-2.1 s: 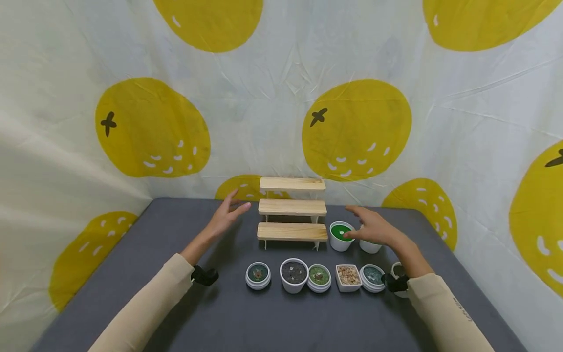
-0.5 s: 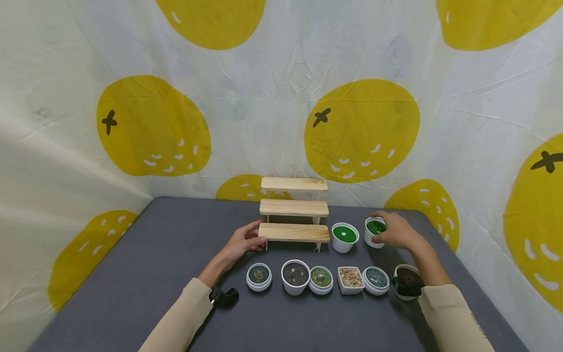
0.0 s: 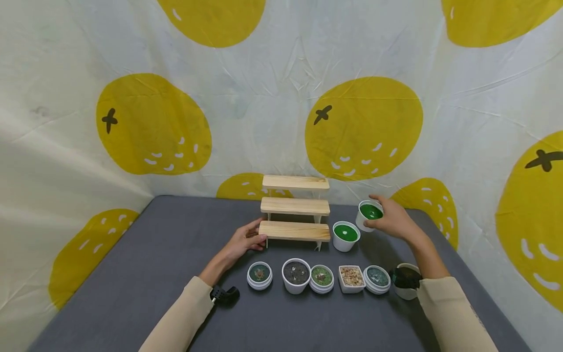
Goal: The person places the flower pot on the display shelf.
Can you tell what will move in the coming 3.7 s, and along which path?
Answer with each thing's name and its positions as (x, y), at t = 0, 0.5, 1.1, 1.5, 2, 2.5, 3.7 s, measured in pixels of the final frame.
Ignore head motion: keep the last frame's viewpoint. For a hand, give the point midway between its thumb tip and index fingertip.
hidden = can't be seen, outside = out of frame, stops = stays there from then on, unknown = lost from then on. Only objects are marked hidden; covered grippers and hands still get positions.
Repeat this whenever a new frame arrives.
white pot with bright green filling: (369, 216) (362, 201) (352, 191) (343, 185) (332, 181) (323, 177) (306, 173)
right hand: (373, 209) (366, 196) (356, 185) (347, 178) (335, 175) (327, 172) (311, 168)

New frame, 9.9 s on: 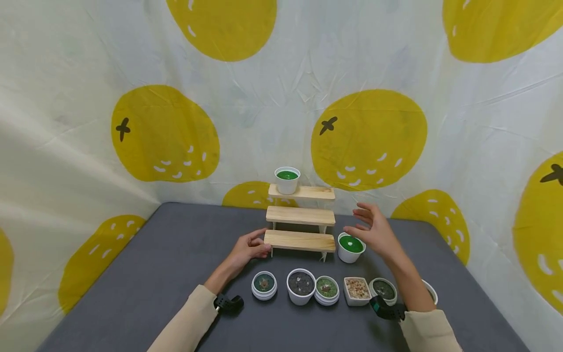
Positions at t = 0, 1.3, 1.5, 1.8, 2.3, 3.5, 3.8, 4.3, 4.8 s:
right hand: (358, 215) (358, 234) (355, 235) (353, 237) (354, 240) (355, 246) stops

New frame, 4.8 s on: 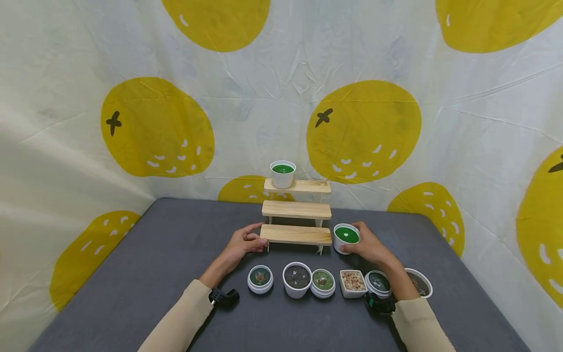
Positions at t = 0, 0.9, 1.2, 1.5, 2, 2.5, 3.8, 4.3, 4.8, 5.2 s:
white pot with bright green filling: (347, 239) (348, 233) (349, 229) (349, 222) (343, 205) (332, 197) (315, 180) (314, 177) stops
right hand: (352, 239) (353, 233) (355, 229) (353, 222) (347, 204) (336, 195) (320, 177) stops

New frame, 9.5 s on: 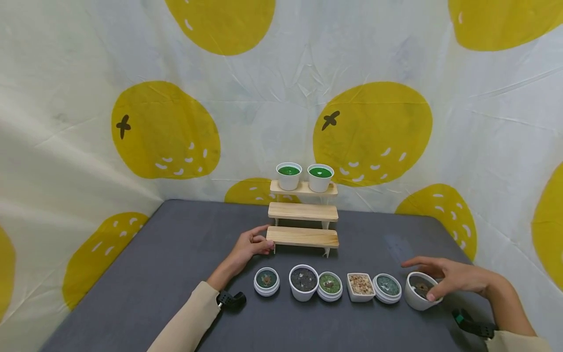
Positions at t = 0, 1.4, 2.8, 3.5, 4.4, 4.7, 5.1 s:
white pot with dark brown filling: (422, 290) (419, 284) (415, 278) (412, 270) (406, 258) (402, 251) (395, 239)
right hand: (422, 280) (424, 280) (422, 276) (418, 266) (412, 254) (408, 248) (400, 236)

